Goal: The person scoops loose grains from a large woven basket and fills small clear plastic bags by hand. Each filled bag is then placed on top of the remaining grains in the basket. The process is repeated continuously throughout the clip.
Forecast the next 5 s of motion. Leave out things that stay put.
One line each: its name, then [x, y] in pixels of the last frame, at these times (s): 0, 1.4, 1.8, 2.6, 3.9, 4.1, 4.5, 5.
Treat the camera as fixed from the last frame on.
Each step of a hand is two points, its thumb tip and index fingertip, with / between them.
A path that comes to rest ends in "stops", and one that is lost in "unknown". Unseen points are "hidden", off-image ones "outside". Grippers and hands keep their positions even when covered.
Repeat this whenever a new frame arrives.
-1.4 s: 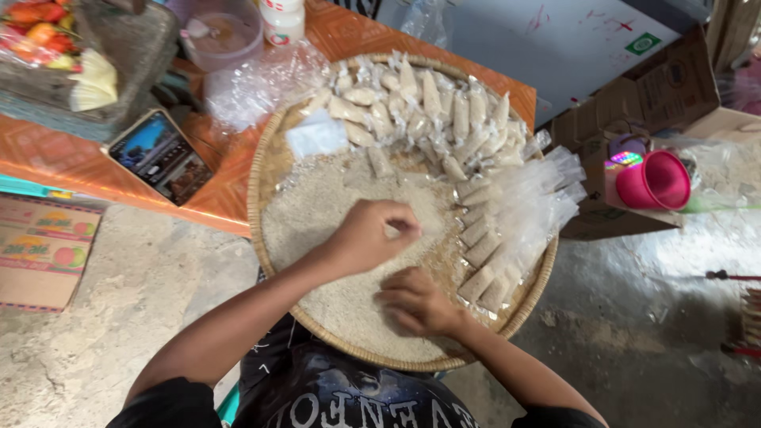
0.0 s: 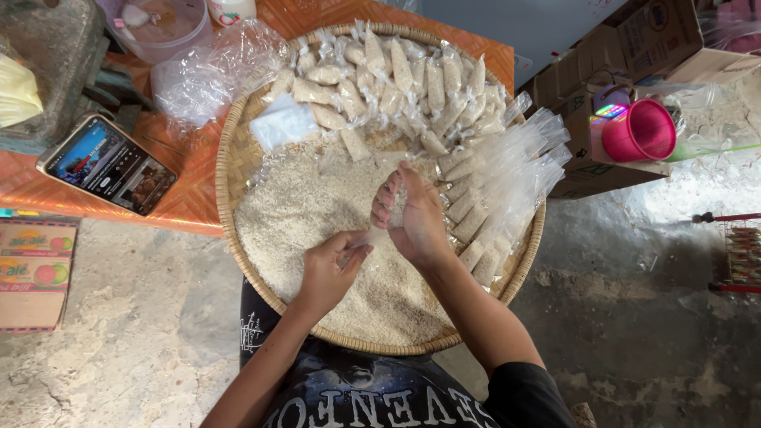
small clear plastic bag: [371, 237] [357, 235] [350, 230] [351, 233] [462, 171] stops
small clear plastic bag: hidden hidden hidden hidden hidden [395, 237] [388, 219] [371, 181]
left hand: [369, 248]/[365, 234] [361, 247]/[356, 225] [352, 245]/[346, 219] [354, 248]/[351, 238] [364, 246]/[374, 248] [368, 247]/[372, 241] [388, 213]/[384, 209] [369, 184]/[368, 181]
right hand: [401, 165]/[394, 189] [394, 176]/[388, 202] [362, 225]/[370, 248] [368, 216]/[350, 225] [442, 188]/[438, 181] [408, 233]/[403, 226] [429, 253]/[426, 244] [360, 299]/[367, 281]

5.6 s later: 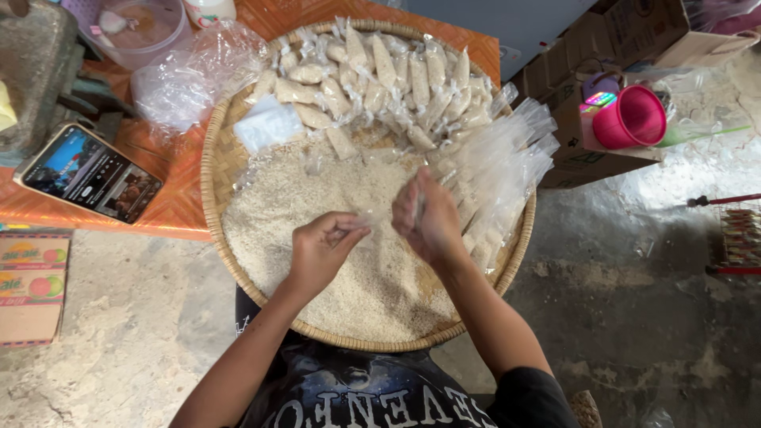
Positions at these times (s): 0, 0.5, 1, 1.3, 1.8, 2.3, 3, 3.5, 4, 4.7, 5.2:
small clear plastic bag: [363, 221] [364, 225] [354, 220] [348, 217] [347, 220] [355, 211] [350, 207] [360, 203] [342, 210] [355, 220] [356, 219]
left hand: [364, 228]/[361, 221] [365, 236]/[358, 225] [358, 229]/[352, 222] [348, 225]/[342, 212] [351, 229]/[347, 216] [352, 230]/[347, 212] [350, 229]/[344, 207] [369, 230]/[364, 193] [351, 241]/[340, 201] [357, 250]/[348, 210] [358, 256]/[341, 208]
right hand: [422, 172]/[413, 200] [401, 149]/[390, 176] [392, 164]/[389, 192] [362, 211]/[371, 230] [393, 150]/[389, 174] [377, 160]/[369, 183] [366, 200]/[367, 200] [388, 184]/[385, 180] [375, 224]/[369, 217] [384, 197]/[378, 190] [377, 208]/[382, 206]

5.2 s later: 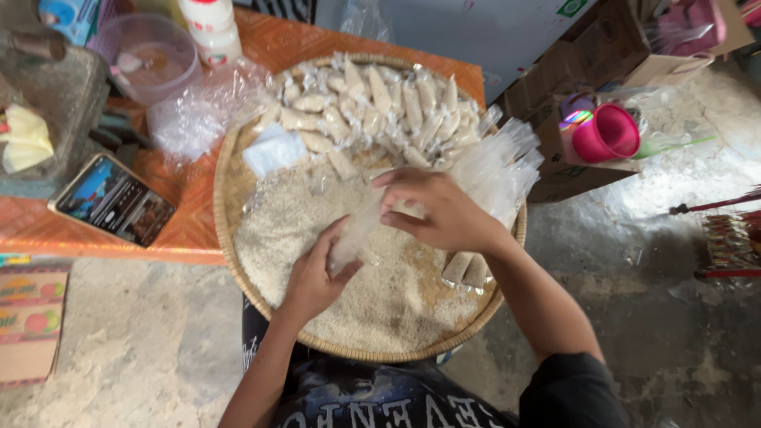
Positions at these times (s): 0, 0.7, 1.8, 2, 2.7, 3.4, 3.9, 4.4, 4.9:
small clear plastic bag: [359, 231] [463, 188] [455, 190] stops
small clear plastic bag: hidden hidden [362, 199] [363, 225] [345, 223] [360, 241] [366, 251] [368, 247] [369, 241]
left hand: [361, 268]/[343, 223] [357, 261]/[346, 220] [338, 215]/[338, 201] [348, 206]/[374, 211] [350, 244]/[350, 220] [364, 243]/[364, 239] [370, 249]/[364, 242] stops
right hand: [380, 217]/[385, 215] [477, 166]/[482, 155] [385, 183]/[386, 181] [383, 232]/[384, 234] [382, 310]/[379, 293] [413, 217]/[411, 245] [404, 167]/[402, 188] [400, 171]/[393, 199] [394, 181]/[388, 204]

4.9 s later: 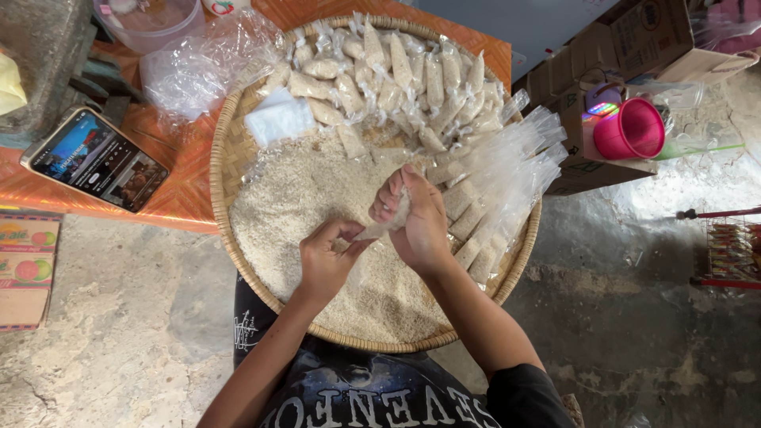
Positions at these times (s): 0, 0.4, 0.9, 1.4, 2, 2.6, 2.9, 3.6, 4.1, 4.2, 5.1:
small clear plastic bag: [372, 231] [365, 230] [361, 229] [363, 231] [362, 224] [362, 231] [370, 234] [378, 235] [422, 213] [417, 216] [439, 154]
left hand: [373, 239]/[361, 231] [366, 236]/[358, 229] [372, 234]/[367, 221] [371, 238]/[359, 224] [368, 234]/[360, 223] [375, 239]/[370, 217] [370, 243]/[376, 221] [372, 246]/[375, 223] [383, 252]/[373, 223] [379, 246]/[372, 223] [352, 218]/[362, 220]
right hand: [405, 170]/[396, 194] [379, 224]/[387, 246] [416, 175]/[416, 196] [401, 162]/[392, 180] [384, 220]/[377, 212] [370, 302]/[370, 282] [401, 245]/[390, 254] [409, 229]/[393, 226] [466, 206]/[466, 200] [468, 195]/[469, 189] [486, 163]/[464, 182]

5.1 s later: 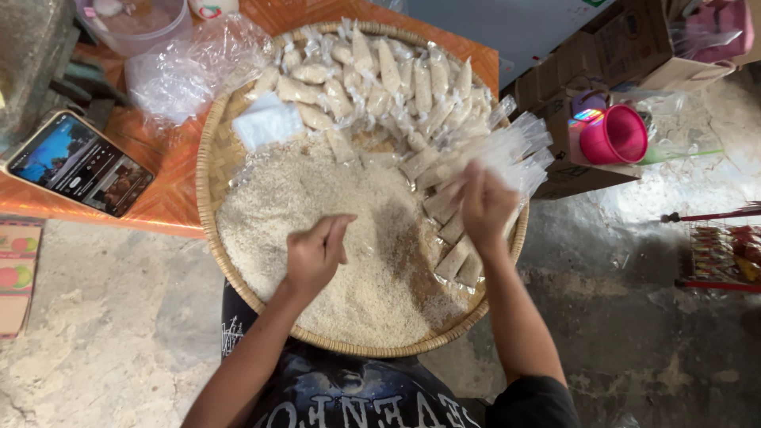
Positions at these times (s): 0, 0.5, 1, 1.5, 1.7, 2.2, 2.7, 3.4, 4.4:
small clear plastic bag: hidden [378, 239] [357, 203] [357, 213] [363, 235] [352, 229] [379, 239] [361, 231] [370, 231]
left hand: [344, 220]/[355, 222] [374, 248]/[375, 234] [366, 214]/[367, 195] [349, 229]/[349, 223] [353, 244]/[355, 239] [359, 251]/[363, 242] [359, 252]/[362, 243] [348, 242]/[355, 228] [358, 248]/[360, 230]
right hand: [476, 166]/[455, 184] [374, 248]/[377, 245] [365, 270]/[359, 258] [346, 293]/[353, 292] [379, 252]/[375, 260] [435, 174]/[418, 193] [424, 184]/[408, 204] [374, 226]/[373, 248] [412, 196]/[394, 213]

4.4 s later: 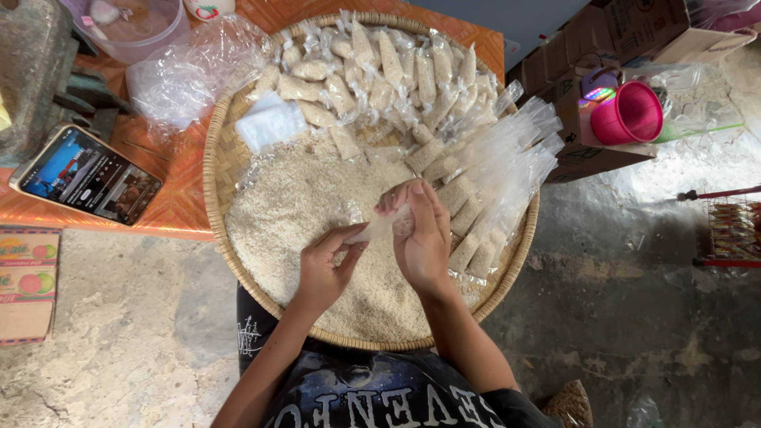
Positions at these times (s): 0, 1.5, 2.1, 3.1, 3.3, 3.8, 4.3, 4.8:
small clear plastic bag: [375, 227] [353, 239] [361, 236] [393, 216] [442, 201] [476, 185] [462, 194] [462, 194]
left hand: [364, 244]/[366, 226] [363, 245]/[363, 223] [364, 245]/[363, 225] [362, 248]/[357, 219] [363, 247]/[359, 219] [380, 264]/[404, 254] [359, 225]/[366, 196] [351, 212]/[351, 174]
right hand: [416, 189]/[398, 208] [415, 178]/[413, 210] [400, 151]/[398, 189] [425, 203]/[422, 203] [478, 188]/[477, 186] [512, 161]/[513, 164] [406, 238]/[403, 201] [349, 248]/[342, 203]

